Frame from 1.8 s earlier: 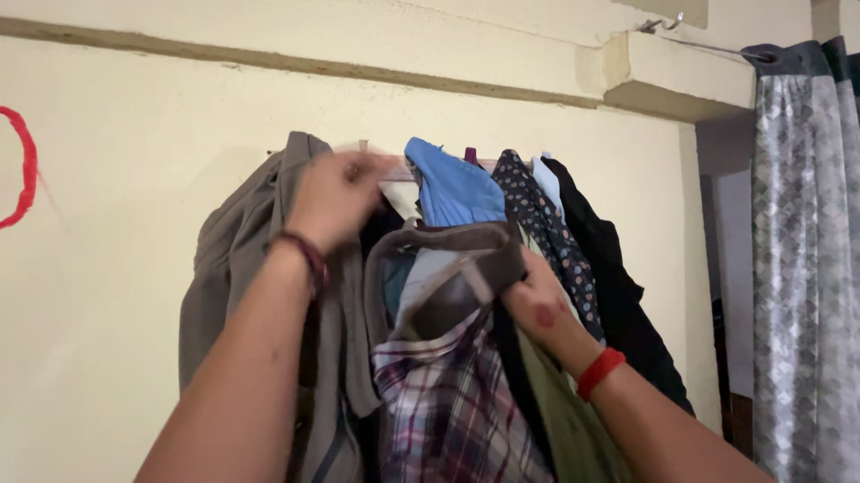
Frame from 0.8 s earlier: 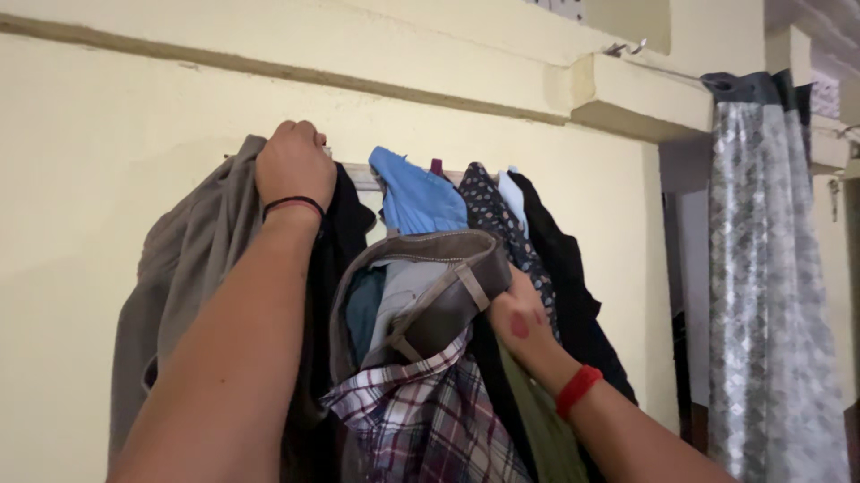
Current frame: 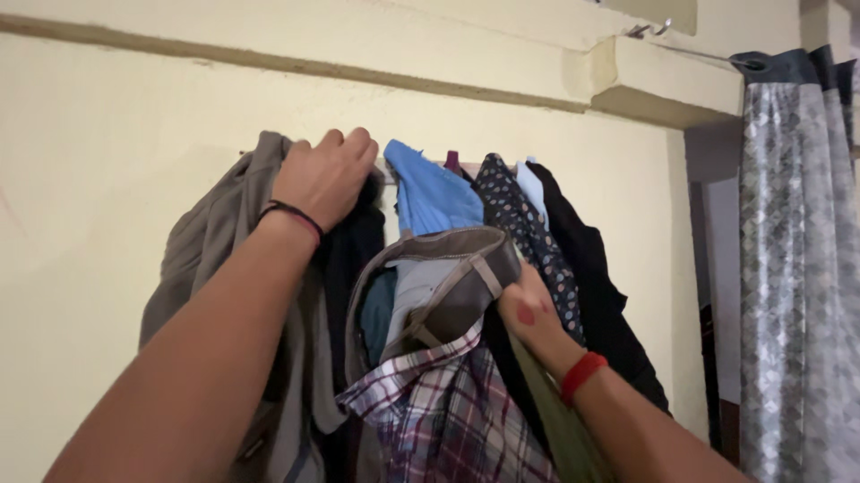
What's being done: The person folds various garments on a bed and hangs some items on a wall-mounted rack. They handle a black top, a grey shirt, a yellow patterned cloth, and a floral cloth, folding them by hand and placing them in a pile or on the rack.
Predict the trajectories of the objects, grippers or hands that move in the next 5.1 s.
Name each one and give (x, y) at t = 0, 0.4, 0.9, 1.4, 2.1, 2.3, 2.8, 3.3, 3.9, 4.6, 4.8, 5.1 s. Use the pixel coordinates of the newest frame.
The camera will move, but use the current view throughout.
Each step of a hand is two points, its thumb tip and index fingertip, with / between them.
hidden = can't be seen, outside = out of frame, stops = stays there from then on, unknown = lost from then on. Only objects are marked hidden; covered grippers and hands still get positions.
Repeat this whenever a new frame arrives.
brown trousers with belt: (433, 293) (431, 300) (398, 374) (357, 140) (339, 175) (339, 175) (339, 175) hidden hidden hidden hidden hidden
bunch of plaid shirt and green clothes: (464, 416) (469, 464) outside (380, 352) (376, 388) outside outside hidden hidden outside outside outside
black top: (352, 255) (307, 372) (284, 470) (297, 366) (316, 442) outside outside hidden hidden outside outside outside
left hand: (356, 163)/(361, 159) (242, 225)/(252, 252) (356, 308)/(343, 322) (342, 131)/(338, 111) (312, 201)/(309, 174) (305, 201)/(288, 190) outside unknown
right hand: (502, 282)/(495, 267) (508, 294)/(503, 271) (470, 319)/(453, 287) (393, 139)/(407, 142) (417, 205)/(422, 182) (493, 278)/(480, 242) outside unknown

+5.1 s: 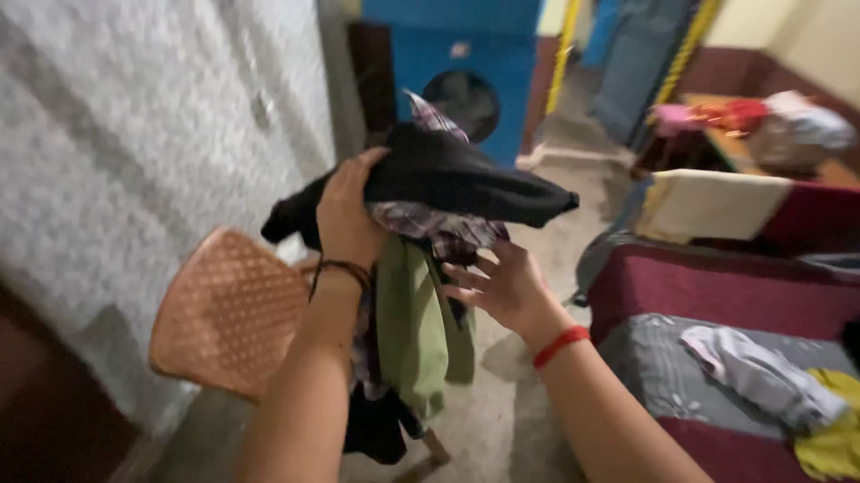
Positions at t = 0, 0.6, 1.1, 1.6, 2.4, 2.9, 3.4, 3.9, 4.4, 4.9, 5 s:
bunch of plaid shirt and green clothes: (419, 275) (387, 307) (387, 307) (387, 307) (387, 307) (387, 307) hidden hidden hidden hidden hidden
black top: (437, 174) (319, 330) (319, 330) (319, 330) (319, 330) (319, 330) hidden hidden hidden hidden hidden
white striped garment: (759, 376) (759, 376) (759, 376) (761, 374) (593, 232) (417, 267) hidden hidden hidden hidden hidden
left hand: (390, 188)/(384, 148) (439, 244)/(436, 227) (727, 299)/(741, 284) (737, 373)/(759, 373) (574, 247)/(579, 232) (433, 274)/(423, 251) (720, 297)/(729, 286) outside outside outside outside
right hand: (494, 241)/(470, 238) (492, 237)/(485, 235) (733, 319)/(730, 321) (805, 417)/(807, 427) (604, 236)/(594, 232) (500, 250)/(491, 246) (718, 305)/(715, 298) outside outside outside outside

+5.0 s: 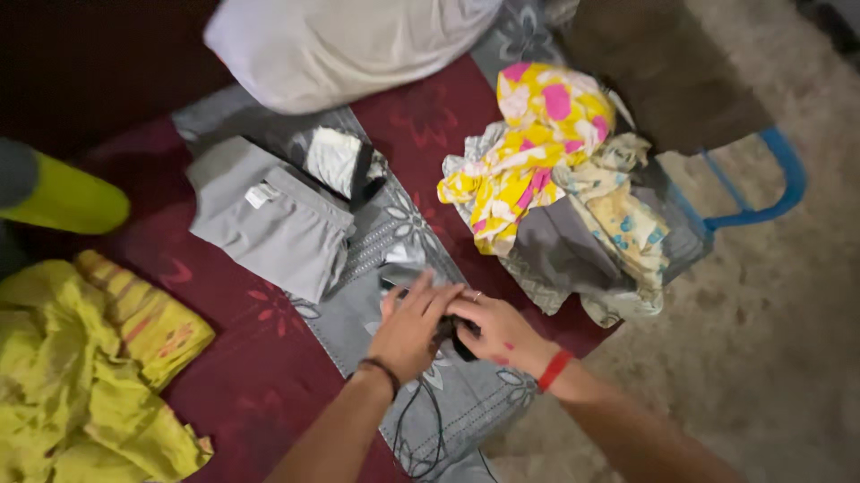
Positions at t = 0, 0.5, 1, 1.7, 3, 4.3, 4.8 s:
printed briefs with black waistband: (423, 295) (400, 363) (315, 366) (254, 394) (272, 227) stops
grey shirt with lace trim: (564, 248) (564, 248) (564, 248) (564, 248) (568, 245) (557, 464) outside
left hand: (442, 332)/(452, 289) (375, 354)/(363, 329) (362, 423)/(362, 385) (178, 381)/(229, 324) (433, 247)/(430, 245) outside/(402, 459) outside/(30, 409)
right hand: (459, 330)/(448, 311) (544, 373)/(458, 336) (374, 356)/(352, 261) (268, 425)/(247, 304) (506, 267)/(546, 229) (660, 197)/(606, 174) (182, 471)/(116, 411)

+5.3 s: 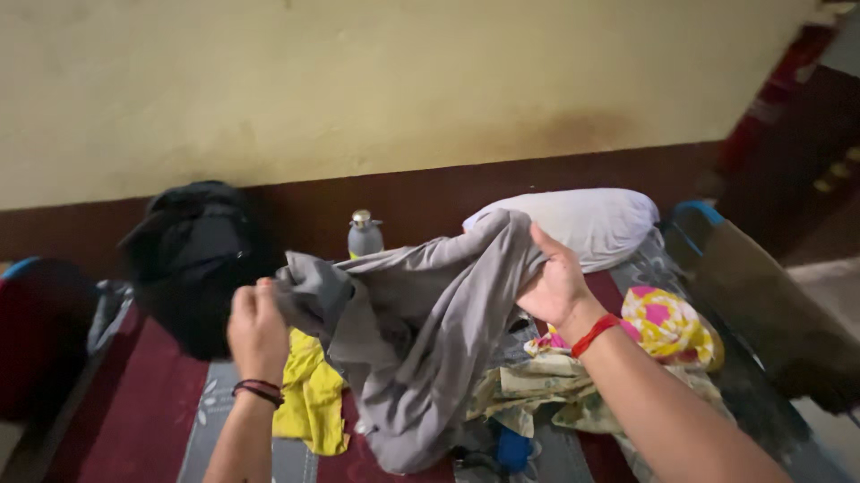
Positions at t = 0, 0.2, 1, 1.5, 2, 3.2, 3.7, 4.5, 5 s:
grey shirt with lace trim: (417, 329) (453, 329) (466, 444) outside hidden outside outside hidden hidden
left hand: (267, 278)/(271, 298) (345, 319)/(313, 303) (349, 352)/(362, 334) outside unknown
right hand: (536, 221)/(500, 222) (540, 213)/(491, 227) (442, 365)/(377, 325) outside (149, 440)/(195, 422) (96, 439)/(124, 435) (87, 338)/(71, 325) (31, 400)/outside outside

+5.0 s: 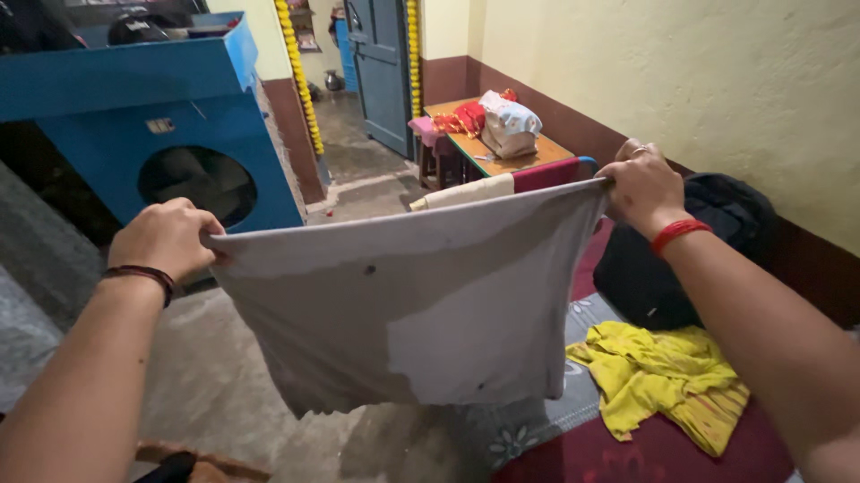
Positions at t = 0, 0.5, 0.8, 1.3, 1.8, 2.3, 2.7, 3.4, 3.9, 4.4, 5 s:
grey shirt with lace trim: (417, 309) (403, 330) (401, 345) (419, 366) (421, 363) (418, 348) (429, 344) (422, 327) (392, 349) (368, 351) (405, 318)
left hand: (216, 257)/(218, 238) (199, 217)/(212, 230) (240, 191)/(249, 190) (404, 259)/(399, 253) (417, 265)/(398, 278) (373, 322)/(369, 291) (339, 346)/(334, 329) (298, 291)/(341, 293) (312, 267)/(324, 258) (342, 293)/(345, 294) (397, 283)/(347, 256)
right hand: (619, 185)/(598, 181) (603, 187)/(589, 178) (559, 179)/(543, 179) (432, 259)/(418, 252) (437, 278)/(432, 244) (432, 261)/(433, 247) (463, 245)/(468, 232) (477, 231)/(483, 223) (493, 289)/(435, 293) (415, 269)/(400, 258) (430, 257)/(387, 230)

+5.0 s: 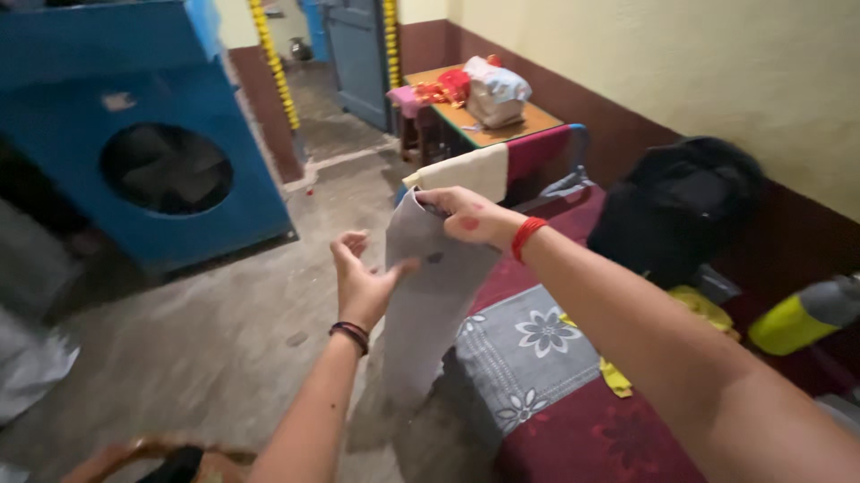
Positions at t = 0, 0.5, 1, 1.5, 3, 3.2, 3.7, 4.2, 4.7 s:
grey shirt with lace trim: (427, 295) (546, 262) (605, 218) (554, 192) (543, 337) (550, 325) (584, 355) (561, 346) (552, 349)
left hand: (415, 261)/(360, 236) (532, 298)/(526, 263) (567, 229)/(563, 221) (523, 215)/(543, 196) (574, 374)/(567, 356) (606, 372)/(609, 352) (644, 378)/(644, 390) (558, 341)/(547, 339) (524, 331)/(511, 324)
right hand: (450, 232)/(402, 206) (623, 149)/(566, 119) (675, 130)/(637, 104) (656, 208)/(618, 197) (630, 397)/(633, 423) (620, 390)/(618, 404) (653, 397)/(648, 400) (589, 357)/(596, 363) (585, 359)/(590, 382)

